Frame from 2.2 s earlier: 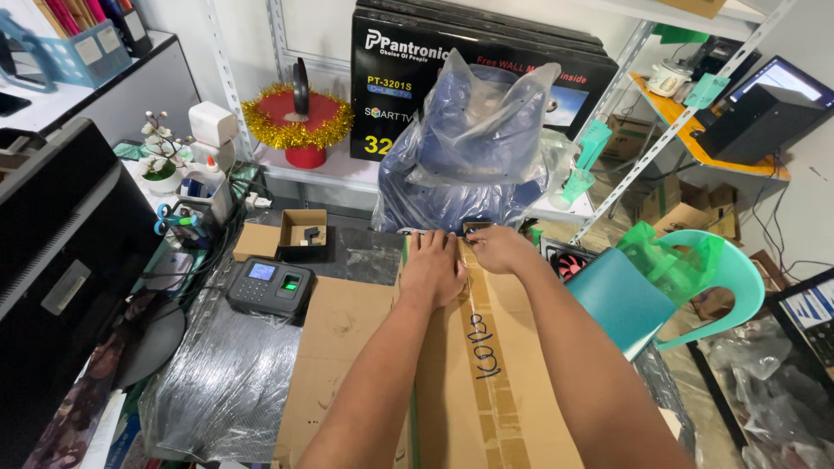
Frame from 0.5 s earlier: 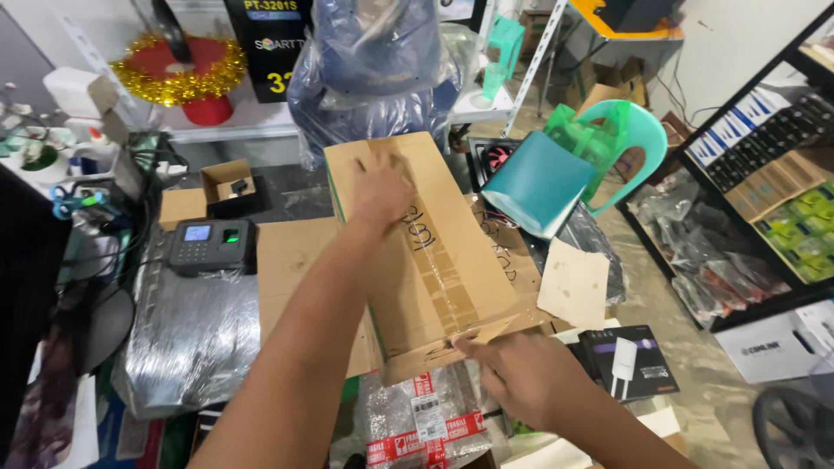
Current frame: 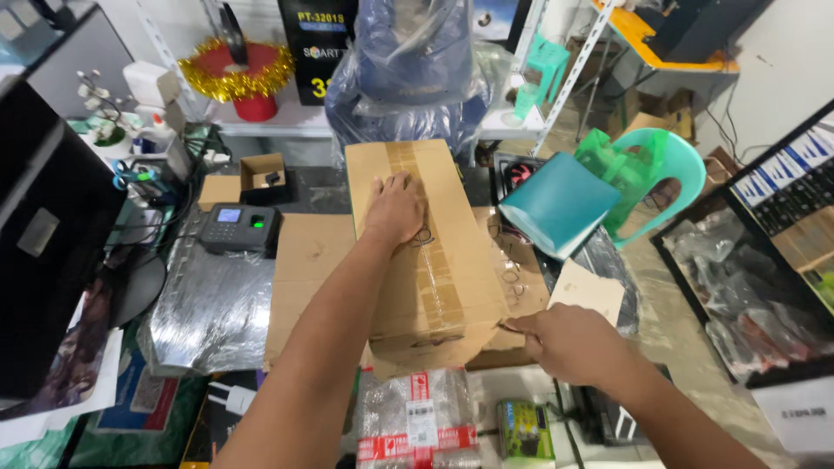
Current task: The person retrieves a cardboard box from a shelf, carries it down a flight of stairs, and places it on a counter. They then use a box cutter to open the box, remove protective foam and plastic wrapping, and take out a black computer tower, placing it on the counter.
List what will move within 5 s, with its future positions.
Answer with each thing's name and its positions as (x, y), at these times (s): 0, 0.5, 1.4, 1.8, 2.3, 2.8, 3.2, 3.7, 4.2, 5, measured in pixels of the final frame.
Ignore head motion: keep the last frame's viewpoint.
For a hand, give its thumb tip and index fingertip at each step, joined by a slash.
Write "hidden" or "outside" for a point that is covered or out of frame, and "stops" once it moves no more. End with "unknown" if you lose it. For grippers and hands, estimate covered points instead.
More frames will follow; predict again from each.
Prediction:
brown cardboard box with green stripes: (420, 248) (420, 248) (413, 246) (417, 249) (403, 252) (404, 250) (419, 248) (406, 244) (365, 253) (377, 239)
slim metal box cutter: (504, 326) (554, 308) (563, 272) stops
black computer tower in plastic wrap with foam ends: hidden hidden hidden hidden (390, 223) (390, 223) (390, 223) (390, 223) (358, 224) (379, 240)
left hand: (420, 197)/(415, 181) (410, 246)/(416, 237) (435, 247)/(428, 246) (436, 221)/(404, 230) (336, 211)/(328, 164) (338, 217)/(326, 198) (411, 292)/(391, 266) (397, 286)/(379, 265) (341, 252)/(333, 250) (390, 174)/(389, 154)
right hand: (531, 340)/(508, 319) (558, 308)/(565, 306) (432, 232)/(434, 187) (427, 228)/(439, 185) (408, 223)/(427, 197) (422, 246)/(422, 209) (434, 316)/(445, 309) (445, 255)/(455, 271) (328, 308)/(348, 314) (391, 158)/(398, 176)

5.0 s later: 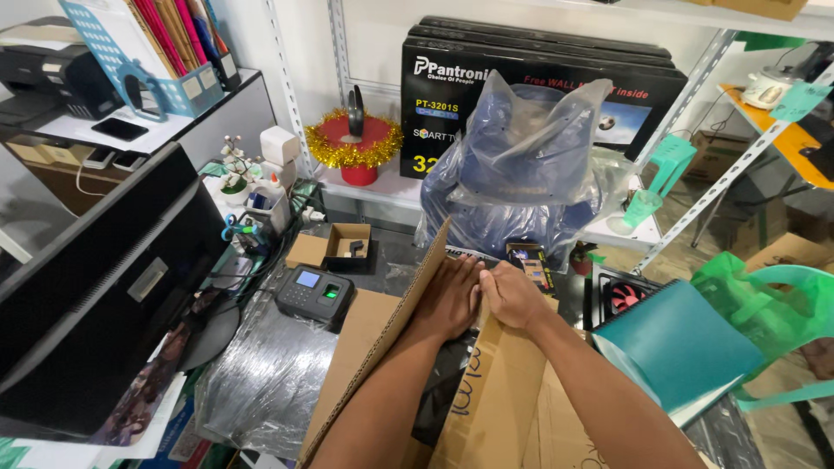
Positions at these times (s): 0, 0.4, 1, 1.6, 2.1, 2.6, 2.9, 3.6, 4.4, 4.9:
brown cardboard box with green stripes: (450, 371) (445, 376) (441, 382) (451, 391) (455, 396) (455, 382) (461, 388) (447, 416) (448, 383) (443, 391)
left hand: (477, 288)/(480, 264) (478, 287)/(475, 258) (459, 329)/(485, 294) (464, 318)/(490, 301) (477, 294)/(489, 281) (481, 412)/(470, 349) outside/(421, 402) outside/(303, 463) (368, 386)/(337, 345) outside/(332, 422)
right hand: (481, 273)/(485, 291) (531, 266)/(534, 276) (538, 328)/(546, 322) (583, 389)/(576, 374) (526, 328)/(557, 308) (530, 261)/(542, 228) (515, 269)/(529, 252) (505, 355)/(523, 324) (515, 329)/(542, 308) (488, 288)/(518, 262)

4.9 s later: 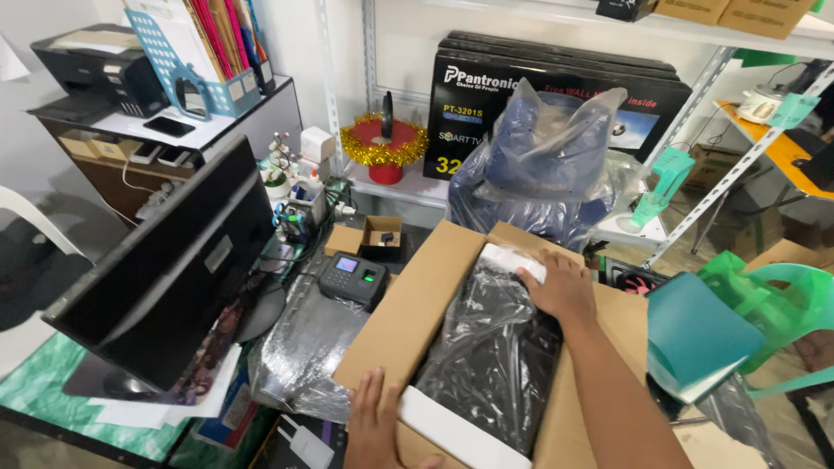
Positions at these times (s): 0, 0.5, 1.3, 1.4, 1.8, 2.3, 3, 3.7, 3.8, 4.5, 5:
brown cardboard box with green stripes: (485, 358) (492, 358) (580, 320) (583, 307) (477, 325) (495, 354) (534, 372) (553, 345) (551, 335) (549, 364) (553, 378)
left hand: (444, 456)/(392, 379) (380, 395)/(387, 391) (437, 327)/(402, 285) (507, 349)/(455, 257) (636, 304)/(606, 240) (634, 301)/(613, 268) (617, 421)/(582, 351) (422, 297)/(454, 292) (420, 280)/(453, 273) (420, 388)/(429, 372) (449, 392)/(449, 381)
right hand: (520, 271)/(546, 249) (533, 267)/(559, 258) (622, 335)/(625, 344) (622, 346)/(622, 354) (613, 378)/(607, 380) (623, 430)/(611, 426) (666, 386)/(646, 379) (678, 312)/(652, 313) (680, 310)/(656, 306) (621, 324)/(628, 313) (556, 329)/(562, 320)

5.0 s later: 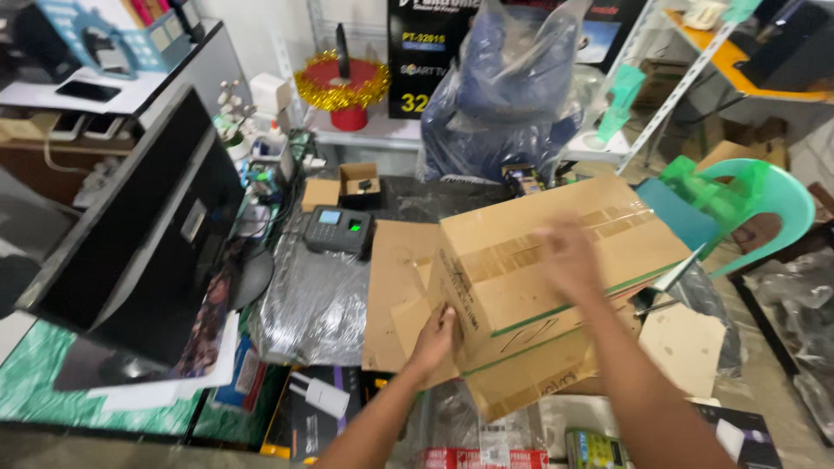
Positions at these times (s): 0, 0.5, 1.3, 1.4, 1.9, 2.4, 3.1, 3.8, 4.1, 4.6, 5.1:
brown cardboard box with green stripes: (547, 284) (529, 283) (495, 261) (490, 261) (477, 266) (461, 259) (544, 269) (545, 273) (547, 281) (561, 275) (573, 276)
left hand: (454, 315)/(450, 307) (433, 236)/(441, 236) (531, 239)/(513, 210) (531, 238)/(514, 211) (384, 219)/(359, 220) (355, 220)/(366, 222) (404, 293)/(383, 288) (405, 291)/(401, 289) (407, 315)/(408, 311) (402, 326)/(408, 324) (433, 319)/(440, 315)
right hand: (546, 240)/(549, 232) (645, 270)/(661, 269) (566, 331)/(564, 304) (556, 331)/(552, 305) (573, 351)/(600, 371) (599, 338)/(596, 334) (424, 250)/(416, 214) (449, 240)/(449, 223) (444, 264)/(439, 258) (407, 317)/(421, 287) (404, 315)/(415, 313)

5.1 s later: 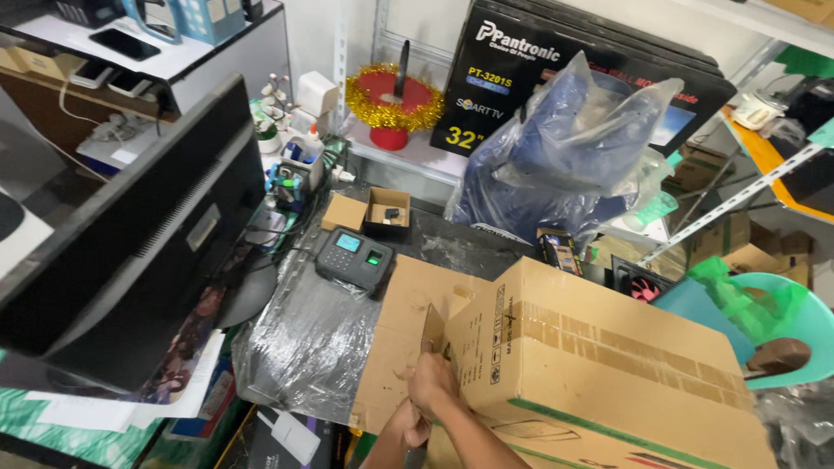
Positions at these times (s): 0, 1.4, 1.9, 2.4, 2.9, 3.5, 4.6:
brown cardboard box with green stripes: (599, 378) (602, 386) (618, 386) (598, 384) (561, 381) (596, 360) outside
left hand: (433, 379)/(441, 375) (440, 402)/(445, 397) (444, 393)/(450, 389) (418, 369)/(430, 370) (441, 301)/(436, 294) (493, 258)/(499, 257) unknown
right hand: (406, 373)/(418, 372) (416, 377)/(434, 345) (421, 376)/(441, 342) (414, 376)/(437, 331) (695, 362)/(711, 347) (750, 343)/(725, 314) outside

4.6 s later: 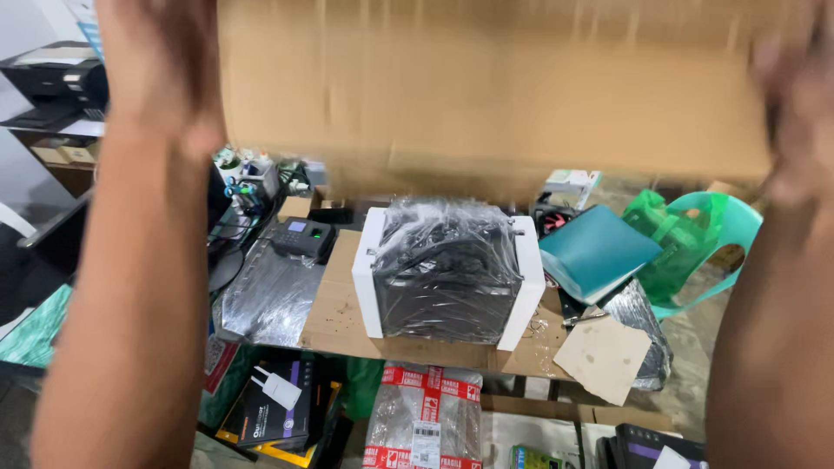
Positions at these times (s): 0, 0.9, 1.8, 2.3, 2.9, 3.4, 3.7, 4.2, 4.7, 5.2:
brown cardboard box with green stripes: (495, 91) (436, 326) (450, 447) (449, 448) (437, 451) outside outside outside outside outside
left hand: outside (252, 301)/(301, 294) (368, 441)/(354, 423) outside/(347, 436) outside outside outside outside outside outside
right hand: (799, 68)/(745, 38) (589, 319)/(559, 299) (495, 463)/(542, 428) (484, 455)/(500, 417) outside/(502, 397) outside/(296, 382) outside outside outside outside

